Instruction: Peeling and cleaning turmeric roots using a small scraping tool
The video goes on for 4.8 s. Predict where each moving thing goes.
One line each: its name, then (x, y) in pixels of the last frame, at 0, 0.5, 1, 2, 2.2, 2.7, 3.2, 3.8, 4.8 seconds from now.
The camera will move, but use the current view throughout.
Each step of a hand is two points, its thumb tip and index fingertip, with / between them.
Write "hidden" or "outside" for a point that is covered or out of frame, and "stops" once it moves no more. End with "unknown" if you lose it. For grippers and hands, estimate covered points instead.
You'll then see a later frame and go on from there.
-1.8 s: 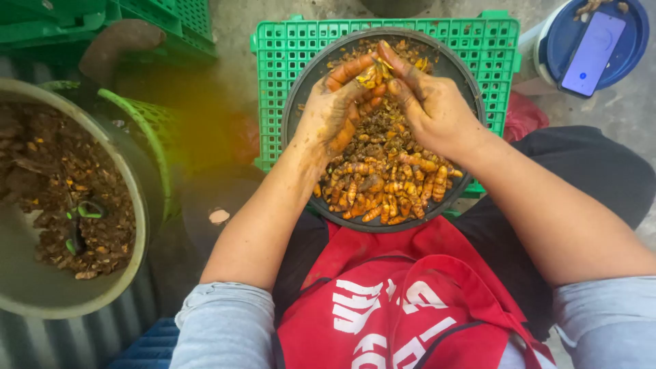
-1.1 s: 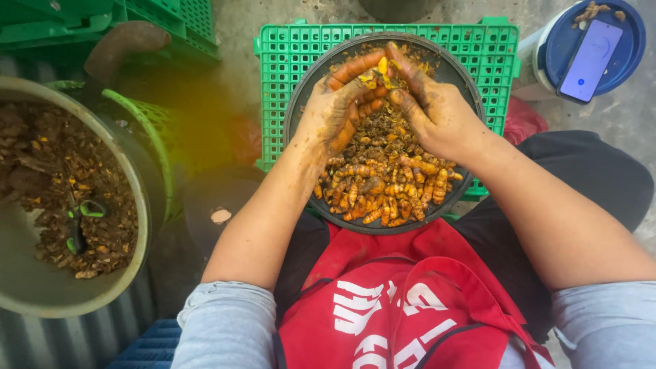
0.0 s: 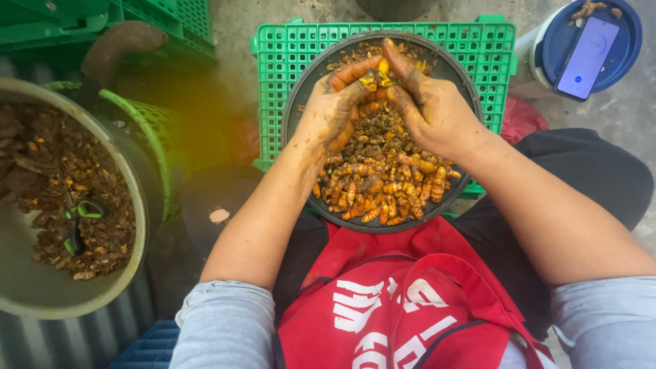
small knife with wooden handle: (388, 78) (393, 70) (404, 65) (402, 80) (392, 94) (400, 83) (395, 93) (396, 91) (404, 85)
left hand: (376, 82)/(381, 61) (376, 89)/(379, 69) (372, 73)/(379, 46) (380, 90)/(388, 70) (380, 90)/(387, 71) (380, 89)/(383, 72) (377, 89)/(375, 75) (379, 83)/(375, 78) (379, 84)/(385, 77)
right hand: (394, 92)/(389, 45) (400, 81)/(386, 48) (407, 72)/(398, 56) (379, 104)/(415, 90) (385, 102)/(414, 101) (386, 99)/(415, 93) (385, 101)/(422, 105) (383, 102)/(420, 101) (383, 109)/(422, 98)

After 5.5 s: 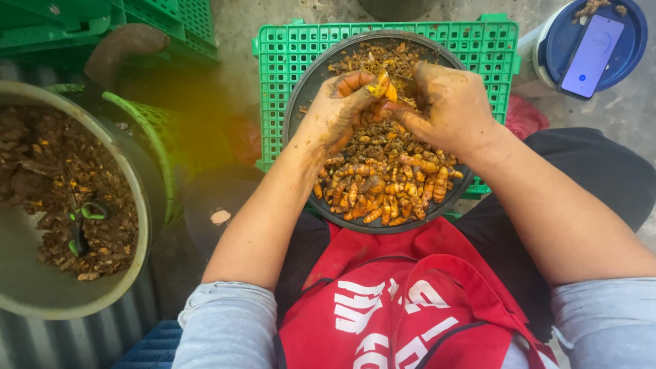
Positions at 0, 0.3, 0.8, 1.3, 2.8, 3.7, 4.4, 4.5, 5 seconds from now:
small knife with wooden handle: (407, 80) (402, 85) (400, 75) (398, 87) (398, 100) (406, 146) (406, 112) (406, 108) (400, 111)
knobby turmeric root: (382, 87) (383, 82) (383, 85) (383, 89) (383, 90) (343, 35) hidden hidden hidden
left hand: (380, 87)/(380, 88) (384, 84)/(394, 67) (381, 83)/(386, 76) (379, 90)/(382, 79) (380, 89)/(386, 78) (347, 31)/(324, 7) (320, 137)/(344, 130) (333, 145)/(359, 138) (342, 143)/(365, 134)
right hand: (385, 106)/(424, 95) (390, 95)/(427, 105) (383, 105)/(415, 88) (376, 111)/(419, 98) (384, 111)/(424, 106) (401, 163)/(426, 148) (416, 125)/(436, 120) (422, 125)/(434, 121) (423, 96)/(427, 97)

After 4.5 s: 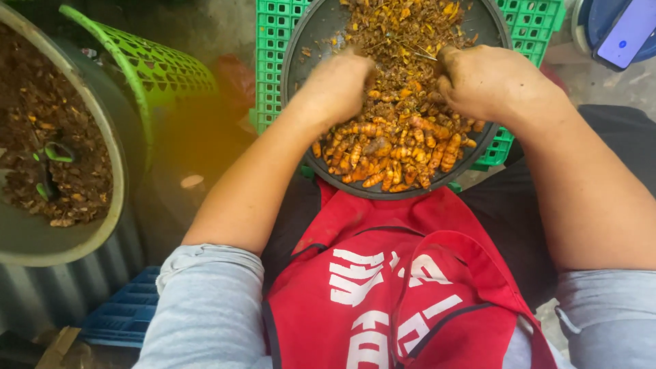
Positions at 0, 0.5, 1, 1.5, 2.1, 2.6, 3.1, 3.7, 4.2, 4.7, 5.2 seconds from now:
small knife with wooden handle: (428, 57) (421, 61) (426, 64) (430, 67) (441, 85) (425, 11) outside (414, 32) (425, 35) (402, 44) (427, 12)
slender turmeric root: hidden hidden hidden hidden (377, 93) (414, 45) (416, 25) (423, 27) (416, 26) (408, 10) (412, 17)
left hand: (338, 96)/(369, 90) (349, 94)/(375, 86) (359, 100)/(362, 47) (357, 143)/(370, 133) (372, 92)/(383, 70) (410, 45)/(412, 17) (410, 29)/(416, 6) (415, 34)/(433, 10) (408, 25)/(424, 3) (399, 14)/outside (406, 16)/outside
right hand: (445, 80)/(457, 76) (452, 43)/(457, 45) (446, 86)/(437, 39) (441, 92)/(442, 64) (437, 114)/(430, 67) (412, 62)/(448, 29) (401, 50)/(452, 28) (412, 52)/(454, 50) (410, 61)/(433, 58) (421, 69)/outside (439, 44)/outside

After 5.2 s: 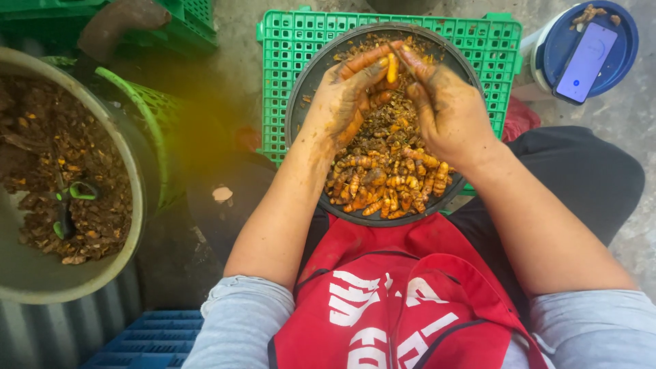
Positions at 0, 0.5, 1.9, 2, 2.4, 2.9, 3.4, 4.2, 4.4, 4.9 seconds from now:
small knife with wooden handle: (403, 64) (408, 56) (403, 90) (406, 90) (410, 69) (403, 93) (417, 77) (409, 73) (409, 93) (412, 78)
slender turmeric root: (392, 68) (401, 81) (403, 77) (404, 77) (403, 85) (406, 83) (407, 88) (404, 85) (404, 80) (402, 88)
left hand: (387, 67)/(397, 47) (393, 80)/(398, 62) (398, 80)/(409, 66) (400, 83)/(410, 64) (398, 88)/(411, 66) (399, 86)/(413, 69) (401, 84)/(412, 69) (398, 85)/(409, 64) (400, 81)/(412, 65) (398, 85)/(408, 70)
right hand: (416, 87)/(407, 53) (399, 96)/(432, 82) (397, 102)/(430, 101) (397, 101)/(429, 102) (397, 101)/(434, 85) (393, 107)/(430, 102) (389, 109)/(432, 91) (394, 99)/(426, 87) (393, 103)/(423, 98) (387, 105)/(426, 86)

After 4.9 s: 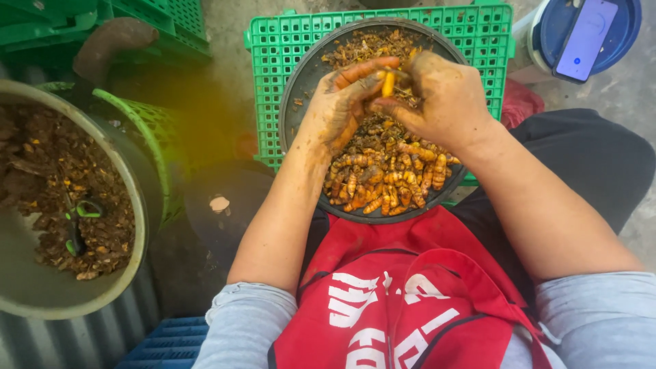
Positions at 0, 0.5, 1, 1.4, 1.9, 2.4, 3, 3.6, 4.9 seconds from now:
small knife with wooden handle: (398, 73) (395, 62) (387, 63) (380, 67) (377, 78) (375, 78) (378, 79) (381, 70) (402, 56)
slender turmeric root: (387, 84) (378, 69) (382, 77) (380, 74) (377, 62) (378, 66) (380, 66) (385, 69) (379, 66)
left hand: (382, 82)/(392, 65) (373, 70)/(377, 44) (379, 79)/(381, 67) (378, 78)/(378, 63) (370, 69)/(371, 47) (371, 74)/(373, 51) (378, 75)/(383, 53) (378, 78)/(380, 63) (372, 69)/(378, 47)
right hand: (375, 102)/(413, 79) (406, 72)/(395, 29) (399, 76)/(386, 34) (390, 83)/(381, 41) (389, 93)/(388, 35) (386, 94)/(385, 38) (390, 91)/(388, 35) (392, 85)/(385, 38) (408, 69)/(398, 68)

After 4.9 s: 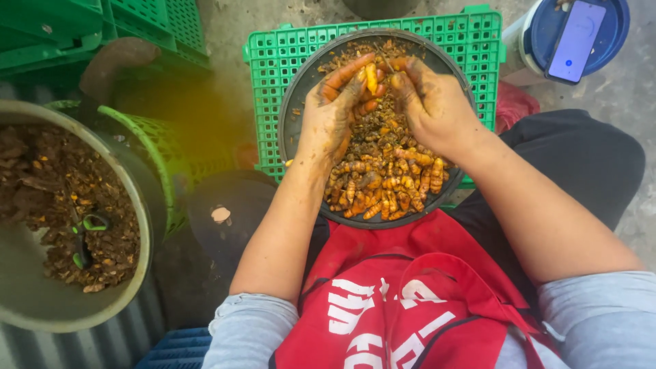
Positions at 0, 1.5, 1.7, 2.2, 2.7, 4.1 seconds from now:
small knife with wooden handle: (392, 67) (381, 95) (380, 97) (379, 81) (380, 67) (380, 72)
left hand: (363, 80)/(369, 58) (371, 86)/(372, 70) (370, 86)/(373, 64) (370, 86)/(372, 58) (373, 86)/(370, 61) (379, 89)/(372, 62)
right hand: (398, 78)/(389, 78) (377, 104)/(402, 98) (374, 104)/(397, 102) (386, 94)/(392, 36) (389, 83)/(380, 46) (387, 90)/(378, 49)

